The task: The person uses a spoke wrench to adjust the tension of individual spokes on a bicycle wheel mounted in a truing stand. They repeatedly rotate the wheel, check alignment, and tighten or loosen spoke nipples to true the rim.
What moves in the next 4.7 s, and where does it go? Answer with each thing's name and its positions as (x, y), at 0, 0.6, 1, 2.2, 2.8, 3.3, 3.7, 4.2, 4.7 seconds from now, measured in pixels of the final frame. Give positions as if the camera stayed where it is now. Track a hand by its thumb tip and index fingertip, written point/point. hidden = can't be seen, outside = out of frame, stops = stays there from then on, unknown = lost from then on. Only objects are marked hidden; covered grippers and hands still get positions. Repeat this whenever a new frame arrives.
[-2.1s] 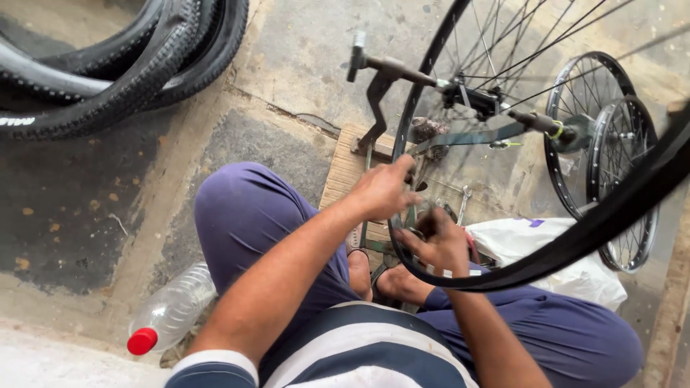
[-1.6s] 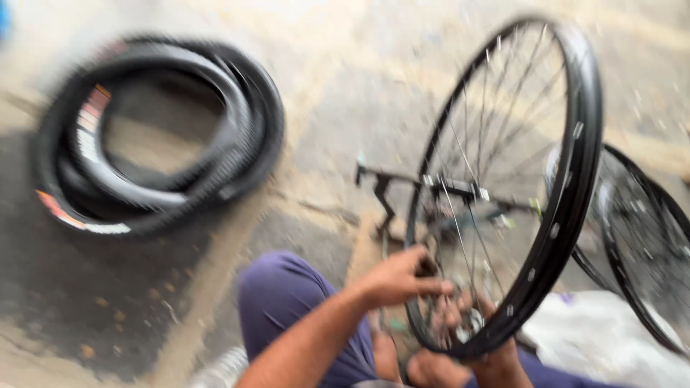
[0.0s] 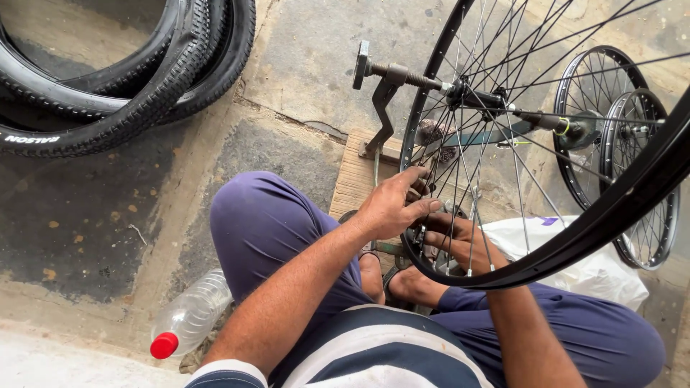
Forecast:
large black spoked bicycle wheel: (480, 100) (481, 99) (473, 99) (466, 99) (455, 106) (461, 104) (464, 102) (465, 103) (473, 101)
round silver spoke wrench: (423, 231) (455, 255) hidden hidden (438, 212) (433, 233) (420, 232) (417, 236) (416, 236)
left hand: (438, 203)/(424, 169) (468, 201)/(447, 185) (439, 204)/(423, 173) (434, 205)/(421, 178) (448, 226)/(440, 209) (395, 273)/(403, 248) (400, 277)/(408, 252) (402, 277)/(410, 253) (420, 285)/(424, 261)
right hand: (429, 236)/(421, 226) (480, 255)/(452, 217) (406, 233)/(420, 215) (409, 234)/(409, 222) (434, 219)/(440, 203) (438, 232)/(433, 228) (417, 240)/(413, 235) (418, 233)/(412, 238) (421, 232)/(415, 242)

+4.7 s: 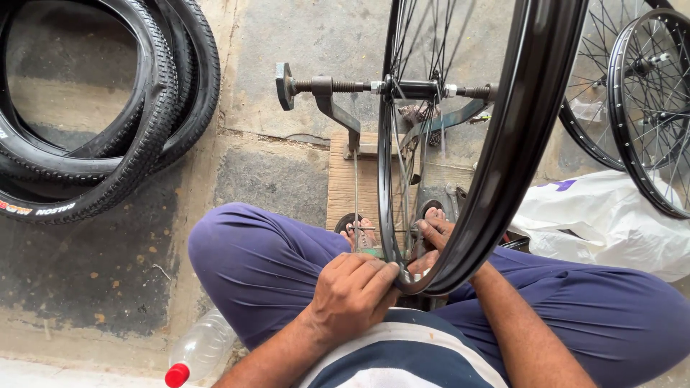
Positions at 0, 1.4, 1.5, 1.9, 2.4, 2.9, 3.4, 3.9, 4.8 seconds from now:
large black spoked bicycle wheel: (416, 89) (423, 89) (429, 86) (438, 80) (434, 81) (431, 82) (424, 86) (425, 83) (415, 88)
round silver spoke wrench: (417, 227) (430, 216) (436, 215) (410, 227) (405, 229) (405, 222) (415, 241) (402, 227) (411, 259)
left hand: (399, 288)/(397, 265) (397, 285)/(395, 265) (391, 261)/(390, 245) (402, 202)/(404, 195) (407, 241)/(413, 218) (418, 222)/(403, 213) (416, 259)/(420, 238) (406, 240)/(407, 219) (396, 260)/(424, 239)
right hand: (420, 223)/(418, 233) (434, 220)/(435, 206) (438, 217)/(436, 202) (417, 228)/(412, 214) (419, 249)/(417, 231) (409, 266)/(410, 256) (428, 280)/(427, 271) (441, 285)/(444, 268) (465, 282)/(465, 266)

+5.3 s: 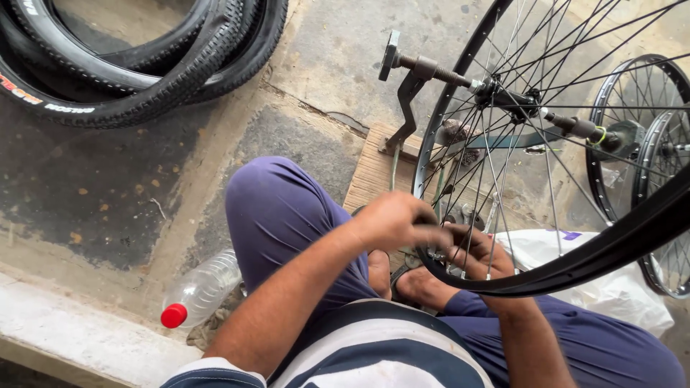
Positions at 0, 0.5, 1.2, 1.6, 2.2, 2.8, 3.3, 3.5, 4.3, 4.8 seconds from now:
large black spoked bicycle wheel: (511, 101) (513, 101) (511, 100) (510, 99) (515, 101) (513, 100) (512, 102) (507, 100) (504, 102) (497, 102)
round silver spoke wrench: (437, 247) (442, 235) (446, 249) (439, 231) (442, 241) (441, 242) (456, 258) (460, 260) (456, 229) (455, 214)
left hand: (445, 236)/(433, 222) (445, 217)/(446, 203) (444, 258)/(459, 244) (442, 236)/(433, 213) (455, 221)/(442, 183) (458, 223)/(442, 188) (475, 224)/(454, 195) (477, 220)/(458, 197) (509, 286)/(507, 250) (411, 277)/(423, 255)
right hand: (451, 251)/(442, 231) (448, 247)/(450, 226) (471, 259)/(472, 250) (444, 234)/(438, 224) (451, 237)/(444, 225) (438, 244)/(438, 228) (479, 257)/(468, 225) (471, 259)/(463, 221) (429, 222)/(428, 208) (460, 219)/(467, 210)

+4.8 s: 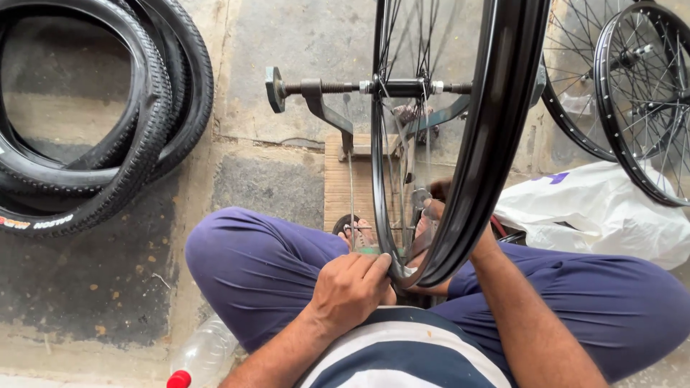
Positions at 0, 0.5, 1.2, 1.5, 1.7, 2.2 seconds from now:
large black spoked bicycle wheel: (403, 87) (404, 88) (420, 80) (424, 78) stops
round silver spoke wrench: (422, 199) (419, 201) (411, 224) (405, 225) (405, 230) hidden
left hand: (383, 280)/(385, 255) (389, 281)/(388, 261) (384, 211)/(380, 199) (400, 207)/(399, 195) (402, 223)/(403, 207) (415, 221)/(397, 202)
right hand: (427, 203)/(433, 191) (425, 206)/(431, 186) (419, 227)/(411, 210) (409, 232)/(409, 215) (414, 234)/(411, 220) (408, 260)/(412, 247)

